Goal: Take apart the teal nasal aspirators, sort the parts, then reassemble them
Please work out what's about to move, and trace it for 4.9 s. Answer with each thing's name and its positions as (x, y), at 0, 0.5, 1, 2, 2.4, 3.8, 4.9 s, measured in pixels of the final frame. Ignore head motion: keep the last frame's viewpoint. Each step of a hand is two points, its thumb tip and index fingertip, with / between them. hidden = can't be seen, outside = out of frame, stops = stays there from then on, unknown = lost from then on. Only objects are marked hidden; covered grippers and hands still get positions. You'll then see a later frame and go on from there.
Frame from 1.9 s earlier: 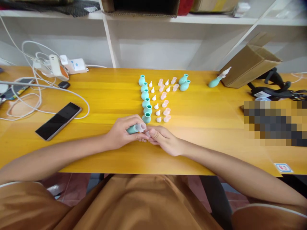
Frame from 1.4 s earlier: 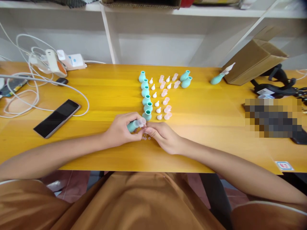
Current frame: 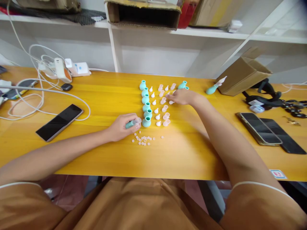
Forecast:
teal aspirator bulb: (130, 125) (132, 127) (132, 128) (132, 133) (132, 126) (133, 124) (189, 90)
translucent connector tube: (137, 121) (139, 124) (140, 125) (154, 113) (165, 105) (177, 100) (177, 100)
left hand: (141, 126)/(139, 127) (142, 128)/(139, 130) (142, 129)/(139, 131) (143, 139)/(132, 126) (141, 132)/(129, 119) (140, 129)/(134, 117) (139, 130)/(136, 120)
right hand: (165, 97)/(173, 104) (171, 106)/(174, 105) (172, 103)/(168, 102) (127, 128)/(142, 133) (159, 83)/(161, 108) (174, 87)/(182, 93) (186, 84)/(197, 88)

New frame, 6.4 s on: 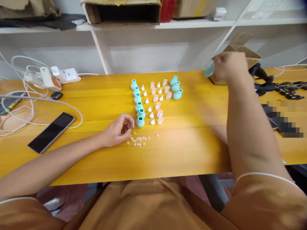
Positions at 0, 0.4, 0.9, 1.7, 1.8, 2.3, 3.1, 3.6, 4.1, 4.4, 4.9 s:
teal aspirator bulb: (199, 81) (142, 101) (125, 125) (128, 128) (128, 127) (126, 129) (131, 128) (133, 128) (130, 132) (130, 136) (124, 142)
translucent connector tube: hidden (147, 89) (127, 138) (139, 135) (140, 133) (138, 135) (143, 129) (145, 127) (142, 131) (141, 135) (137, 140)
white nozzle tip: hidden hidden (137, 140) (144, 136) (144, 135) (143, 136) (149, 129) (152, 126) (149, 130) (148, 135) (155, 129)
left hand: (131, 131)/(132, 125) (129, 133)/(124, 117) (128, 131)/(126, 122) (138, 139)/(134, 123) (138, 138)/(134, 123) (140, 141)/(134, 126) (135, 137)/(136, 128) (134, 136)/(134, 132) (138, 137)/(137, 129) (138, 139)/(137, 134) (136, 148)/(134, 142)

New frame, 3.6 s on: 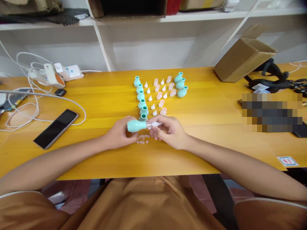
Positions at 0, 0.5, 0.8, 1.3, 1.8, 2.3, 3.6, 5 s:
teal aspirator bulb: (136, 126) (133, 129) (134, 133) (128, 140) (136, 153) (129, 136) (129, 138) (133, 131)
translucent connector tube: (149, 125) (146, 129) (146, 133) (141, 137) (143, 158) (132, 135) (134, 140) (146, 125)
white nozzle tip: (156, 124) (153, 128) (152, 133) (159, 127) (153, 131) (148, 137) (172, 105) hidden
left hand: (137, 134)/(137, 129) (141, 135)/(140, 127) (141, 137)/(140, 131) (139, 146)/(138, 139) (140, 158)/(138, 153) (147, 139)/(142, 138) (132, 138)/(134, 138) (139, 136)/(137, 126)
right hand: (152, 129)/(148, 127) (152, 130)/(149, 131) (153, 123)/(164, 137) (159, 115)/(168, 131) (153, 120)/(162, 134) (148, 127)/(155, 143) (168, 99)/(183, 110) (162, 107)/(170, 117)

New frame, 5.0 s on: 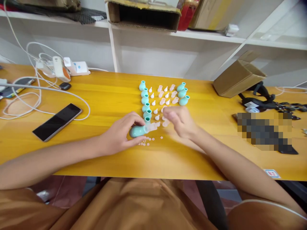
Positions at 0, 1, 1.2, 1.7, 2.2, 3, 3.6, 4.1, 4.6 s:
teal aspirator bulb: (138, 132) (145, 148) (144, 148) (144, 145) (141, 140) (188, 103) (185, 106) stops
translucent connector tube: (151, 127) (174, 107) (177, 104) (177, 107) stops
left hand: (144, 137)/(143, 127) (150, 157)/(150, 145) (149, 159)/(151, 147) (149, 153)/(150, 142) (149, 148)/(143, 137) (138, 132)/(142, 131) (116, 104)/(120, 101) (116, 101)/(115, 94) (116, 102)/(116, 94)
right hand: (170, 112)/(174, 122) (179, 87)/(183, 105) (175, 99)/(182, 108) (177, 96)/(182, 103) (145, 142)/(157, 144) (187, 102)/(200, 107) (200, 89)/(200, 95) (187, 97)/(190, 92) (193, 113)/(192, 96)

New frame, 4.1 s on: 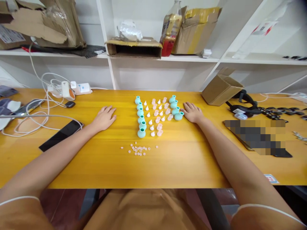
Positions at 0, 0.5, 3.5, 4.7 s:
left hand: (115, 115)/(115, 109) (115, 115)/(116, 109) (115, 115)/(116, 108) (148, 170)/(146, 162)
right hand: (181, 108)/(183, 104) (187, 123)/(186, 107) (195, 95)/(191, 101) (155, 167)/(168, 171)

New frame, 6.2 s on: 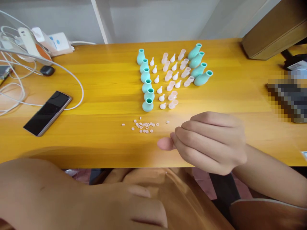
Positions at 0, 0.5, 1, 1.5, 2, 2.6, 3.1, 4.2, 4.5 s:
right hand: (161, 144)/(184, 148) (160, 148)/(183, 146) (171, 141)/(180, 139) (145, 162)/(171, 146) (147, 148)/(164, 150) (154, 134)/(153, 134) (159, 128)/(151, 133) (152, 133)/(152, 134) (156, 122)/(149, 127)

